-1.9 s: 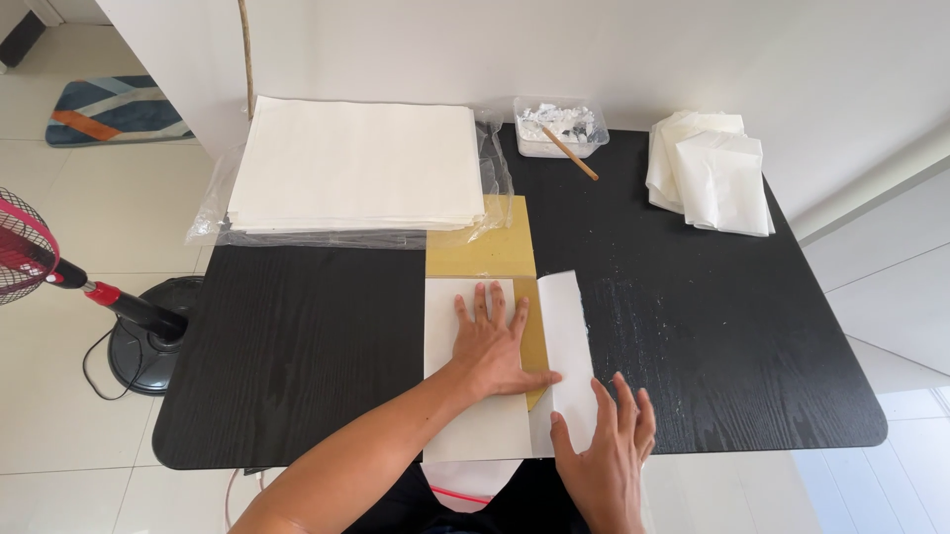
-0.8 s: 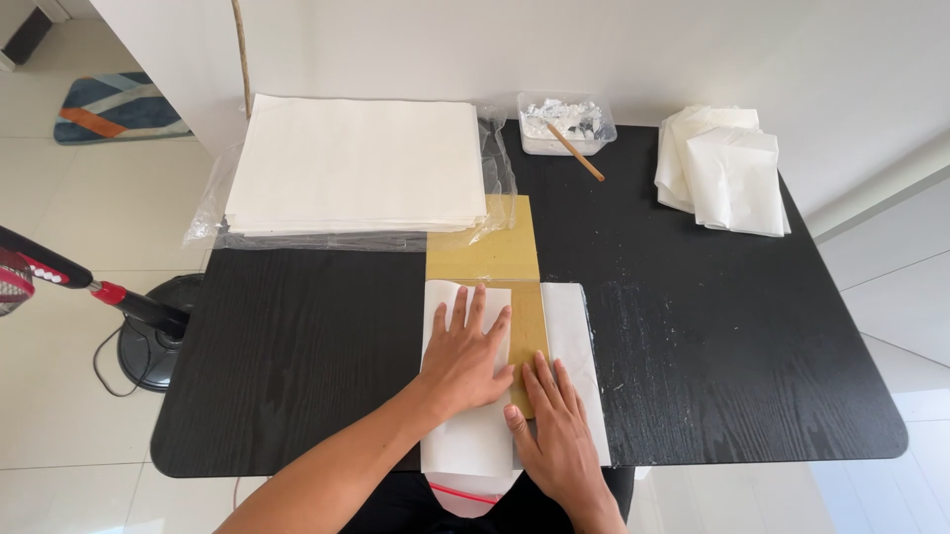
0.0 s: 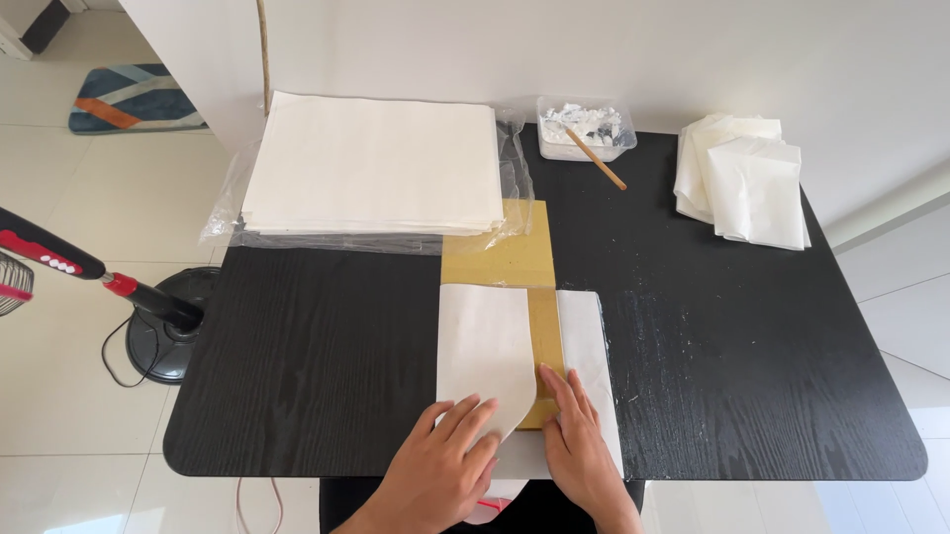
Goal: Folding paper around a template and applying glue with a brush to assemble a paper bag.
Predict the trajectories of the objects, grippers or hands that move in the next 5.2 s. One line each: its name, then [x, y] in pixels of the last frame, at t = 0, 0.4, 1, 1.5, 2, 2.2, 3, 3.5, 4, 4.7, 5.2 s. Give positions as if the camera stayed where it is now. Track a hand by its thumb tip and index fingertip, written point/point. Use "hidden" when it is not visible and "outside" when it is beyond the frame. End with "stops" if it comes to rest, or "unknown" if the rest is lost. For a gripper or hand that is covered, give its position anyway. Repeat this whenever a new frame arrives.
white paper sheet: [493, 371] [421, 381] [409, 322] stops
wooden-handled glue brush: [594, 157] [594, 157] [594, 157] [594, 157] [617, 129] [633, 118] [628, 104] [625, 97] [627, 104] [725, 207] [766, 353]
left hand: [495, 454]/[496, 435] [372, 468]/[357, 469] [546, 372]/[536, 347] [567, 354]/[581, 320] [568, 344]/[575, 327] [569, 345]/[572, 332] [546, 344]/[568, 344] [548, 346]/[567, 344] [550, 344]/[566, 343] [563, 343]/[568, 326] [569, 355]/[576, 320]
right hand: [555, 417]/[541, 370] [519, 411]/[530, 374] [521, 423]/[532, 375] [632, 238]/[657, 195] [617, 126]/[614, 119] [633, 111]/[627, 111] [631, 94]/[626, 100] [626, 83]/[619, 93] [634, 90]/[624, 99] [778, 202]/[753, 204] [792, 354]/[763, 340]

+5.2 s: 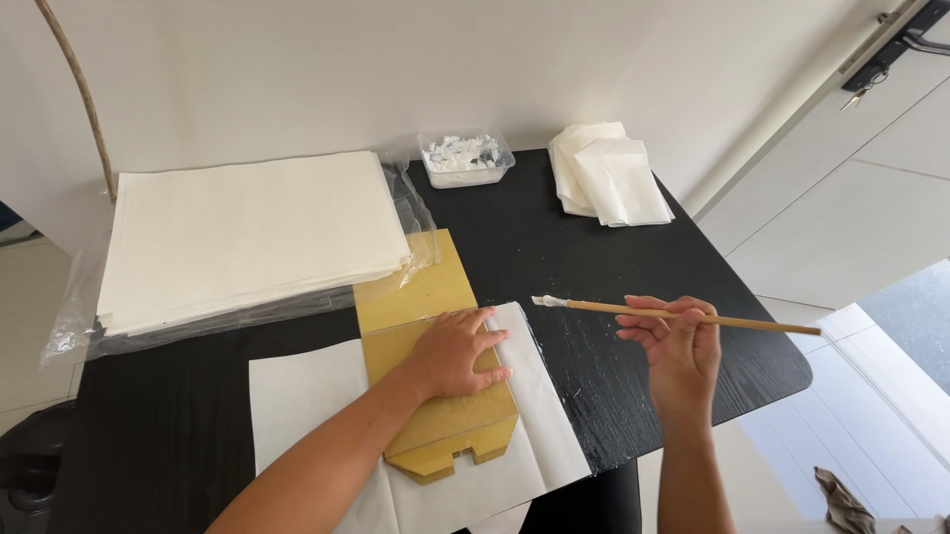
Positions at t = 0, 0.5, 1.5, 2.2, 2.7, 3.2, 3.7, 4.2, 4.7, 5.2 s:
wooden-handled glue brush: [675, 316] [611, 219] [595, 232] [593, 235] [617, 231] [596, 235] [603, 239] [609, 271] [616, 285] [609, 270]
right hand: [696, 309]/[670, 305] [615, 213]/[593, 219] [588, 232]/[571, 242] [585, 235]/[571, 244] [599, 227]/[591, 235] [574, 238]/[568, 246] [583, 238]/[574, 246] [582, 269]/[578, 276] [592, 286]/[586, 293] [584, 269]/[576, 275]

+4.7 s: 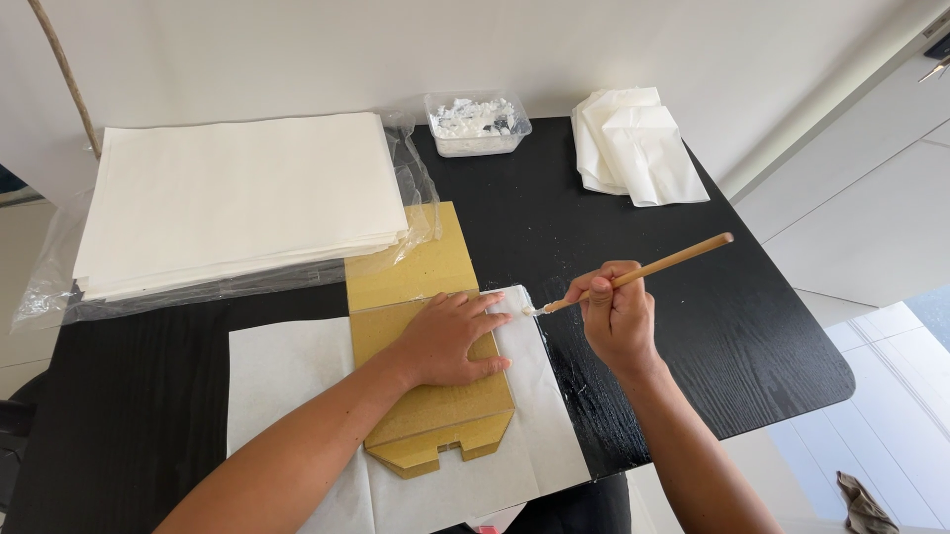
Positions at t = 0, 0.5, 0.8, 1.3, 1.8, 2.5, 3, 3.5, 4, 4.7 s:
wooden-handled glue brush: [628, 276] [621, 258] [616, 224] [626, 239] [631, 240] [611, 236] [646, 237] [629, 255] [616, 259] [627, 262]
right hand: [600, 274]/[594, 282] [593, 254]/[584, 261] [597, 227]/[584, 227] [600, 240]/[587, 242] [610, 237]/[595, 244] [591, 235]/[578, 249] [595, 246]/[593, 235] [595, 262]/[582, 269] [584, 271]/[570, 281] [596, 271]/[581, 282]

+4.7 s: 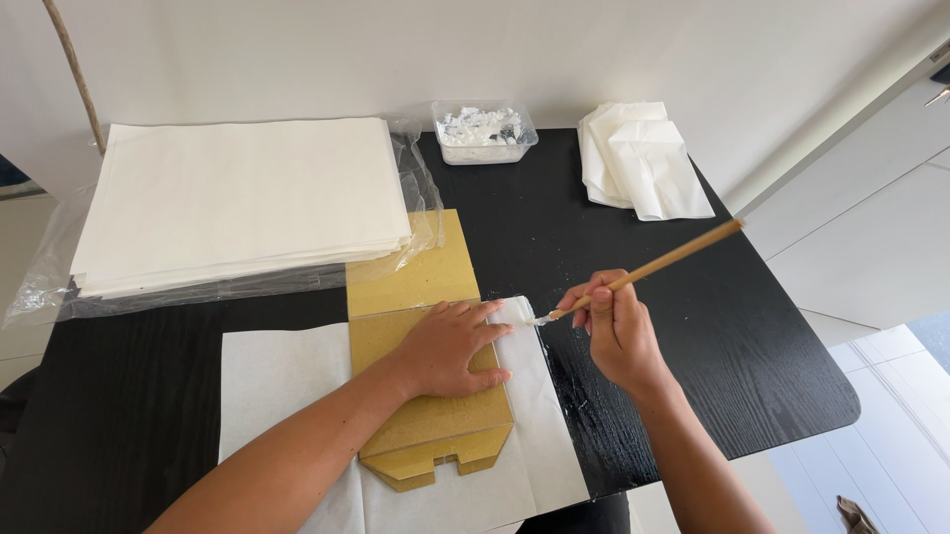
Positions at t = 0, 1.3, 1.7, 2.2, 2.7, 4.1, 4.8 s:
wooden-handled glue brush: [634, 276] [663, 303] [635, 320] [651, 349] [701, 353] [665, 362] [722, 467]
right hand: [602, 284]/[586, 295] [587, 300]/[596, 302] [569, 324]/[579, 322] [585, 368]/[585, 372] [596, 350]/[605, 357] [577, 369]/[583, 383] [610, 469]/[616, 482]

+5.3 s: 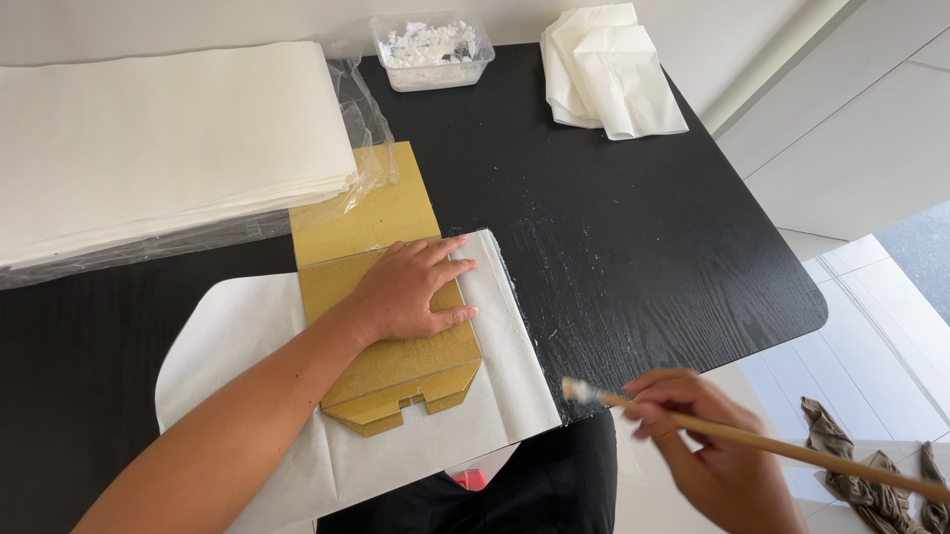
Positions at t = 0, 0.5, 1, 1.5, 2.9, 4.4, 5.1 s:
wooden-handled glue brush: [750, 439] [677, 386] [701, 438] [734, 467] [466, 11] [477, 25] [485, 30]
right hand: [636, 415]/[626, 406] [573, 343]/[567, 337] [586, 393]/[574, 388] [626, 442]/[609, 436] [421, 27]/[419, 23] [431, 30]/[432, 31] [433, 18]/[441, 24]

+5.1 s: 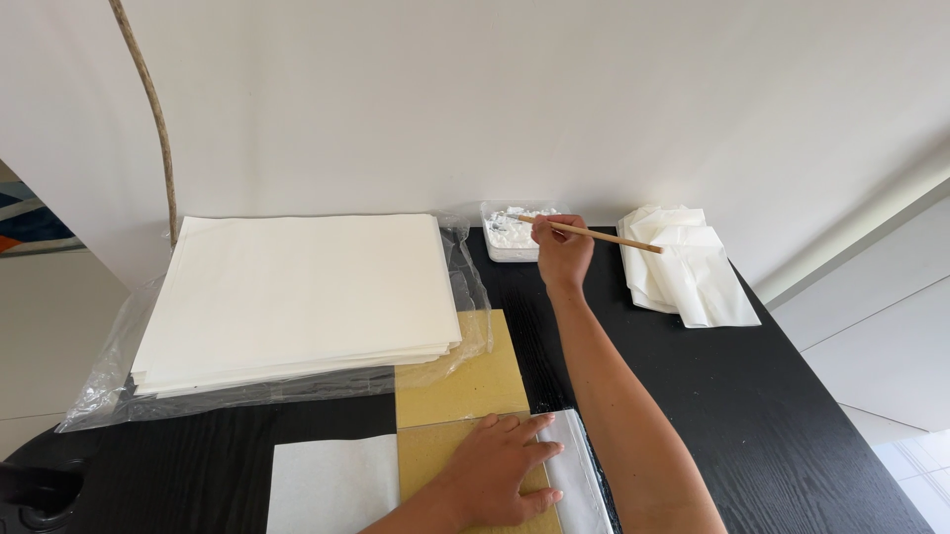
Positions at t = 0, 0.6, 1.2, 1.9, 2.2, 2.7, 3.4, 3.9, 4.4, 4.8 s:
wooden-handled glue brush: [583, 231] [761, 367] outside outside outside [742, 498] outside outside outside outside
right hand: [540, 218]/[545, 222] [688, 373]/[695, 358] outside outside outside/[683, 522] [657, 491]/[640, 484] outside outside outside outside

